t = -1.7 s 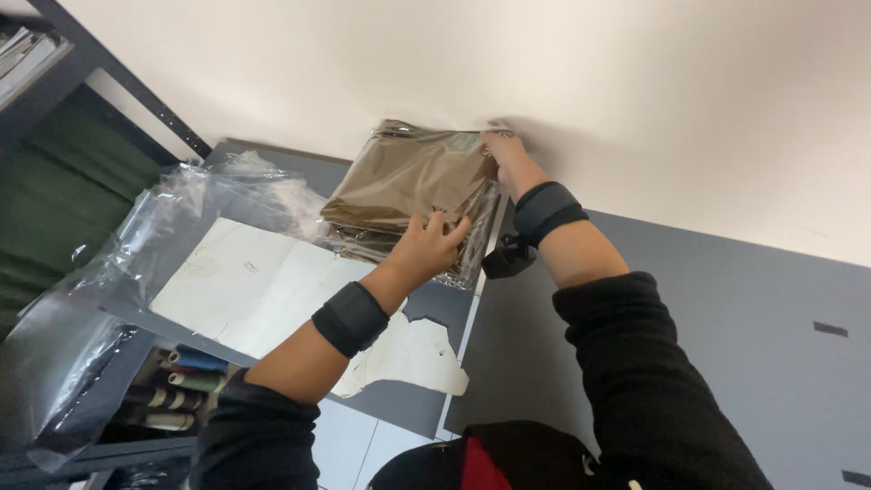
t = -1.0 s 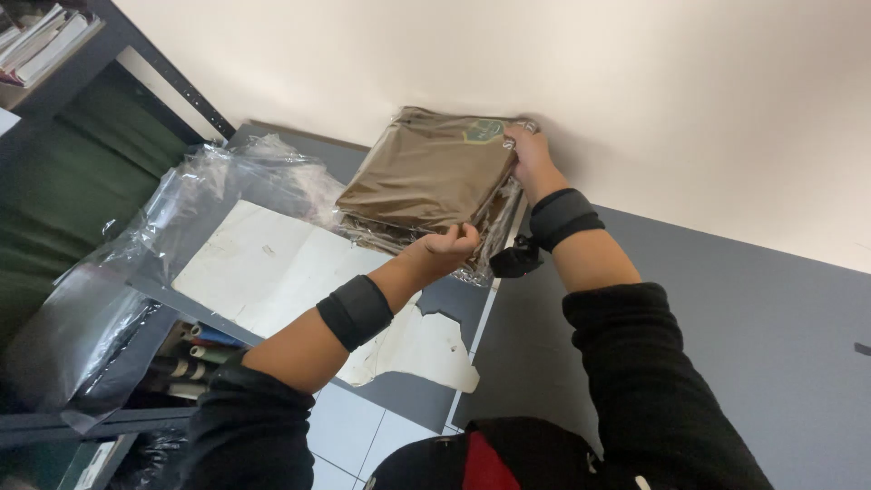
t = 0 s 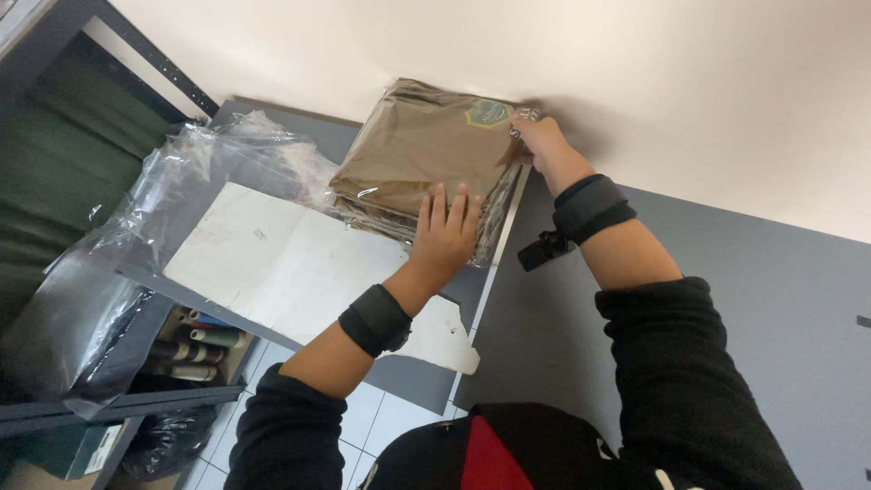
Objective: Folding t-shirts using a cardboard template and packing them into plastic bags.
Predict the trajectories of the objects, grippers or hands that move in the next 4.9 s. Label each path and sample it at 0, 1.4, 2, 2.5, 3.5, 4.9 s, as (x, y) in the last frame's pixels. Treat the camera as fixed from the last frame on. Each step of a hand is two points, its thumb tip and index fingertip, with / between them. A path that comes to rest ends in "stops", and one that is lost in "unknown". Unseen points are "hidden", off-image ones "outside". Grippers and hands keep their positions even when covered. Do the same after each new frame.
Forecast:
folded brown shirt in a clear plastic bag: (427, 150) (257, 234) stops
left hand: (473, 227)/(482, 203) (452, 409)/(471, 378) (435, 462)/(450, 434) (548, 462)/(540, 412) (573, 462)/(561, 423) outside
right hand: (515, 113)/(515, 122) (463, 257)/(463, 204) outside/(604, 486) outside outside outside

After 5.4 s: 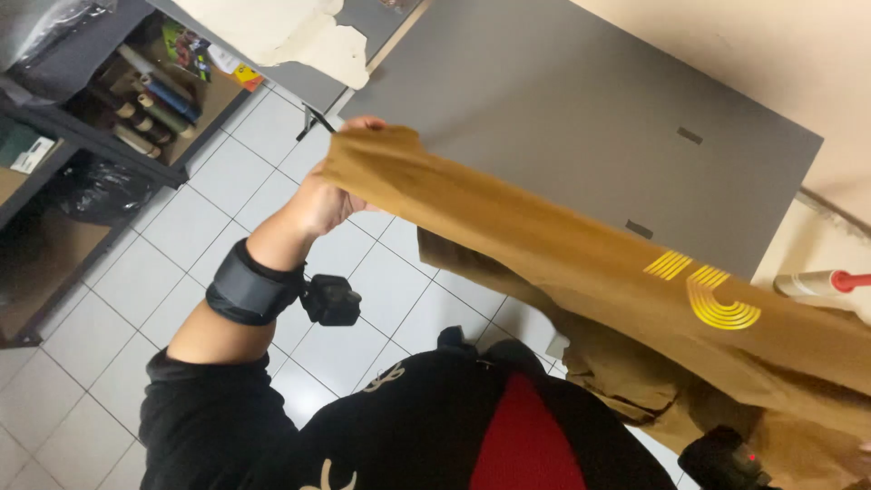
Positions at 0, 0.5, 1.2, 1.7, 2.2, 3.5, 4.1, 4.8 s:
brown long-sleeve shirt with yellow 26 print: (612, 286) (619, 122) (632, 130) (609, 160) (584, 152) (617, 216) stops
lint roller with red handle: (830, 283) (830, 283) (830, 283) (830, 283) (830, 283) (830, 283) (860, 394) (757, 316)
left hand: (360, 144)/(389, 129) outside (489, 164)/(502, 137) (483, 167)/(492, 142) (403, 63)/(395, 53) (429, 169)/(434, 137) (431, 178)/(430, 148) (465, 209)/(475, 176)

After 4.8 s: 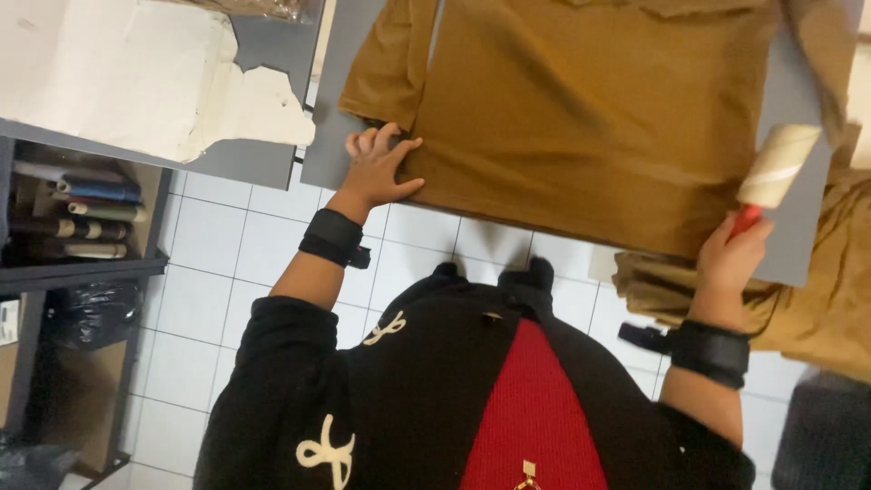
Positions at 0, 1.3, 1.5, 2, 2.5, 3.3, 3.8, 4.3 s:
lint roller with red handle: (770, 182) (629, 195) (483, 204) (721, 191) (541, 221) (483, 196) (735, 187) (476, 178)
left hand: (420, 184)/(415, 144) (437, 192)/(435, 143) (437, 198)/(431, 133) (437, 199)/(426, 136) (434, 182)/(428, 141) (442, 198)/(438, 150) (445, 203)/(443, 165) (440, 187)/(435, 136)
right hand: (731, 214)/(750, 216) (624, 237)/(633, 224) (511, 241)/(502, 221) (697, 220)/(708, 210) (555, 260)/(558, 247) (512, 231)/(506, 213) (706, 218)/(724, 211) (504, 213)/(499, 197)

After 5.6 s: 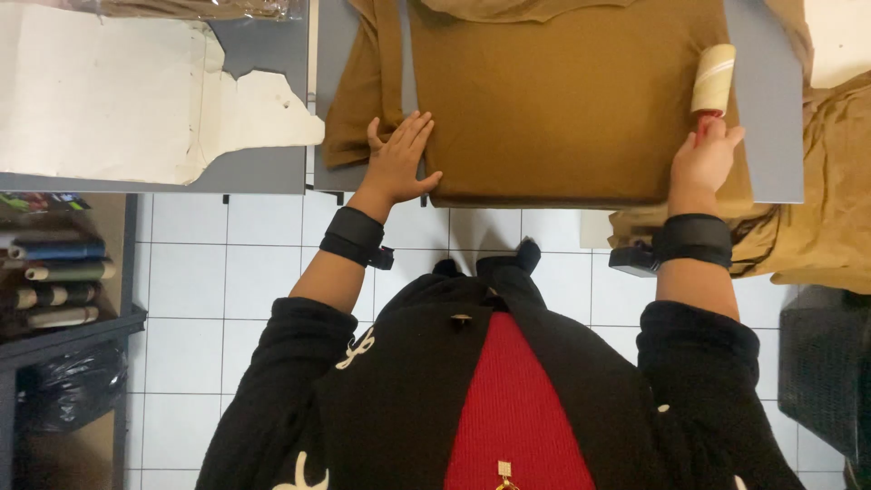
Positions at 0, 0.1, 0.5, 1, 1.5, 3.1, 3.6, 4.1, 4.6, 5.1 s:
brown long-sleeve shirt with yellow 26 print: (565, 84) (565, 84) (565, 84) (580, 84) (581, 89) (520, 59) (534, 48) (536, 61) (545, 48) (545, 48)
lint roller with red handle: (710, 93) (702, 92) (501, 138) (748, 107) (497, 150) hidden outside stops
left hand: (437, 175)/(429, 122) (438, 175)/(428, 122) (439, 167)/(428, 122) (446, 187)/(445, 165) (443, 182)/(441, 139) (386, 80)/(397, 49) (396, 39)/(394, 38) (393, 12)/outside (418, 151)/(415, 121) (371, 150)/(356, 120)
right hand: (687, 134)/(700, 121) (688, 136)/(703, 122) (524, 176)/(521, 165) (714, 150)/(748, 132) (531, 182)/(526, 168) unknown

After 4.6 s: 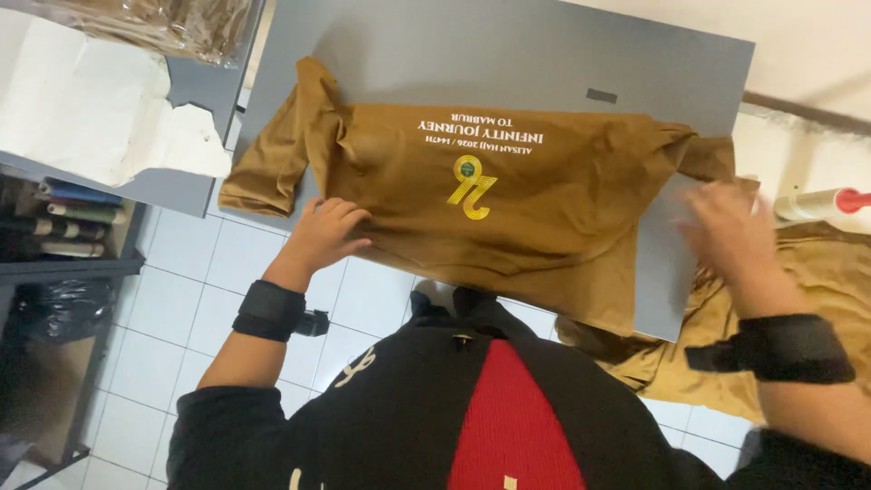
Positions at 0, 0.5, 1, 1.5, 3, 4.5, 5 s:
lint roller with red handle: (827, 204) (827, 204) (827, 204) outside (554, 240) (513, 202) (614, 184)
left hand: (364, 246)/(365, 219) (323, 233)/(315, 202) (301, 238)/(292, 206) (311, 239)/(303, 208) (413, 227)/(392, 168) (407, 233)/(387, 168) (401, 230)/(379, 165)

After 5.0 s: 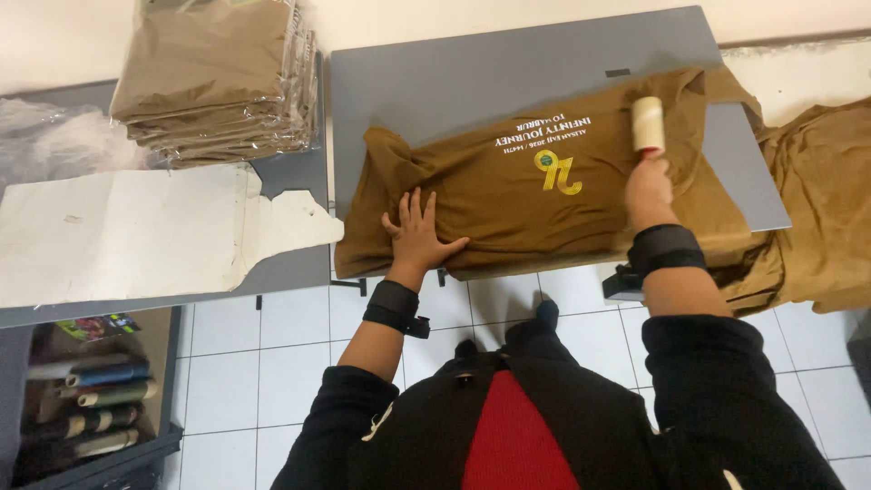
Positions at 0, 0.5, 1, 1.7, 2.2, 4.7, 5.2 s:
brown long-sleeve shirt with yellow 26 print: (551, 180) (551, 180) (551, 180) (551, 180) (551, 180) (644, 75) (566, 125)
lint roller with red handle: (649, 135) (608, 217) (786, 139) outside outside hidden hidden
left hand: (467, 243)/(430, 193) (461, 246)/(429, 196) (462, 248)/(434, 198) (454, 253)/(433, 199) (466, 262)/(444, 214) unknown
right hand: (642, 170)/(661, 150) (623, 266)/(622, 236) (745, 212)/(755, 184) (842, 126)/(845, 123) (863, 90)/outside (704, 253)/(686, 216) (524, 220)/(514, 197)

